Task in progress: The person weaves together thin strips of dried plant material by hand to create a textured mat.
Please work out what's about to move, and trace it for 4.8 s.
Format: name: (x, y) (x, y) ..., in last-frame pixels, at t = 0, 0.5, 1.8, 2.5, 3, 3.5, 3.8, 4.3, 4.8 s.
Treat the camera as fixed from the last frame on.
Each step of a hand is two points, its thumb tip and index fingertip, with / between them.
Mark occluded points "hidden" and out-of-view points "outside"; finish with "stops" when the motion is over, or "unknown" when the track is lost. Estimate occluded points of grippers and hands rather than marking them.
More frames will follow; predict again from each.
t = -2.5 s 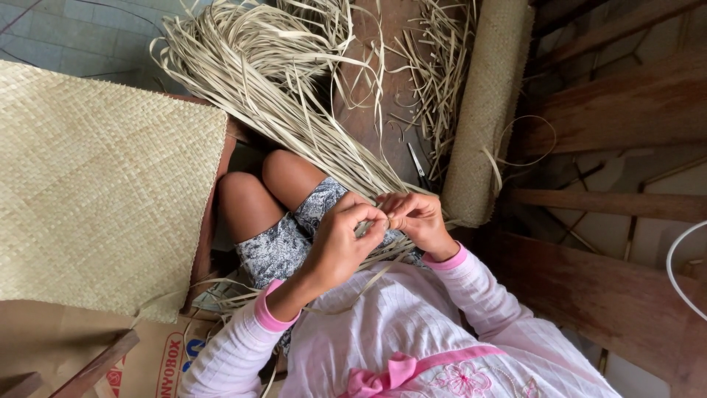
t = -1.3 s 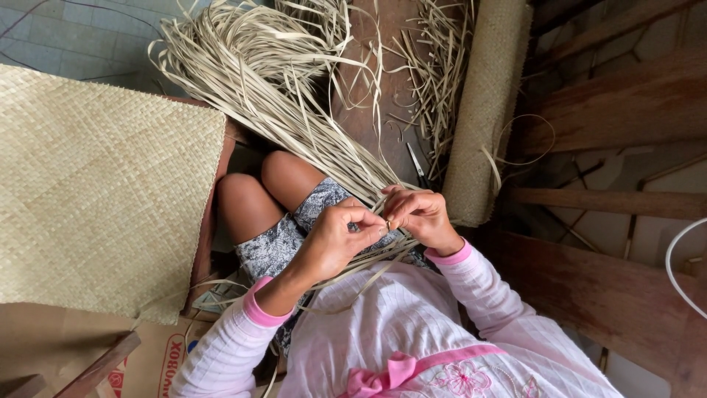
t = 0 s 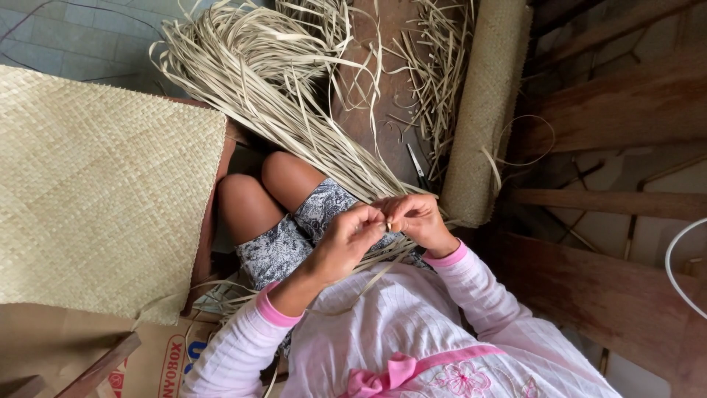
dried leaf strip: (388, 224) (389, 206) (415, 210) (398, 198) (374, 194) (365, 217) (380, 197) (410, 176) (394, 199)
left hand: (384, 232)/(387, 231) (382, 205)/(387, 205) (410, 268)/(406, 272) (353, 250)/(360, 255) (375, 240)/(378, 243) unknown
right hand: (391, 228)/(388, 223) (395, 199)/(389, 198) (420, 168)/(406, 169) (454, 155)/(422, 151) (361, 191)/(353, 200) (388, 175)/(378, 178) (389, 186)/(385, 176) (366, 207)/(364, 205) (413, 199)/(405, 192)

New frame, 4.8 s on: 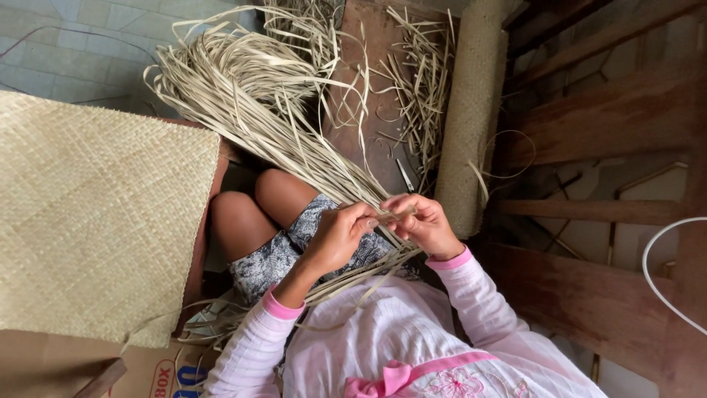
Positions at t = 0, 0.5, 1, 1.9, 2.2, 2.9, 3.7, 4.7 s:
dried leaf strip: (384, 217) (382, 225) (374, 228) (385, 210) (377, 224) (377, 207) (372, 261) hidden
left hand: (373, 218)/(378, 220) (373, 228)/(375, 226) (372, 236)/(369, 235) (371, 255)/(369, 255) (344, 348)/(335, 350) (419, 129)/(422, 101) (355, 272)/(356, 264) (357, 276)/(351, 251)
right hand: (403, 216)/(394, 210) (384, 223)/(385, 223) (374, 229)/(375, 225) (410, 179)/(411, 189) (413, 180)/(408, 180) (420, 178)/(417, 184) (453, 181)/(462, 173) (399, 221)/(400, 218)

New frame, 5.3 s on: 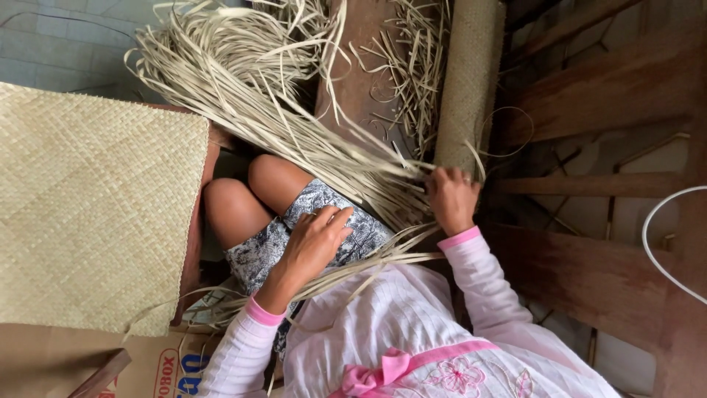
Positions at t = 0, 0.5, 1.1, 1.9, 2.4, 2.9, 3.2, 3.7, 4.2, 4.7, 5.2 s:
dried leaf strip: (389, 153) (383, 138) (382, 200) (356, 208) (360, 219) (363, 223) (360, 221) (362, 223) (362, 224) (361, 221) (361, 217)
left hand: (349, 231)/(352, 212) (351, 224)/(356, 208) (367, 214)/(362, 187) (346, 215)/(351, 208) (355, 229)/(359, 225) (358, 226)/(359, 228) (355, 229)/(356, 232) (357, 226)/(358, 229) stops
right hand: (430, 185)/(436, 181) (422, 166)/(421, 155) (367, 191)/(353, 178) (364, 205)/(365, 208) (361, 222)/(367, 217) stops

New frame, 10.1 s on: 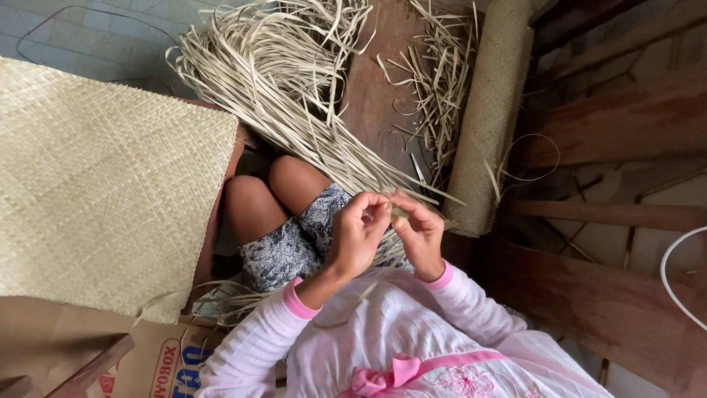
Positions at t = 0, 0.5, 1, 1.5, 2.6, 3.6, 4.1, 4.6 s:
dried leaf strip: (393, 209) (411, 206) (420, 195) (441, 183) (395, 229) (388, 242) stops
left hand: (386, 210)/(390, 208) (392, 228)/(396, 225) (408, 220)/(412, 218) (275, 217)/(271, 211) (395, 228)/(391, 228) (385, 242)/(386, 239) (384, 243)/(389, 243) (385, 241)/(387, 237)
right hand: (393, 212)/(388, 201) (431, 182)/(422, 189) (426, 184)/(414, 178) (484, 170)/(475, 165) (391, 229)/(392, 226) (389, 238)/(389, 242) stops

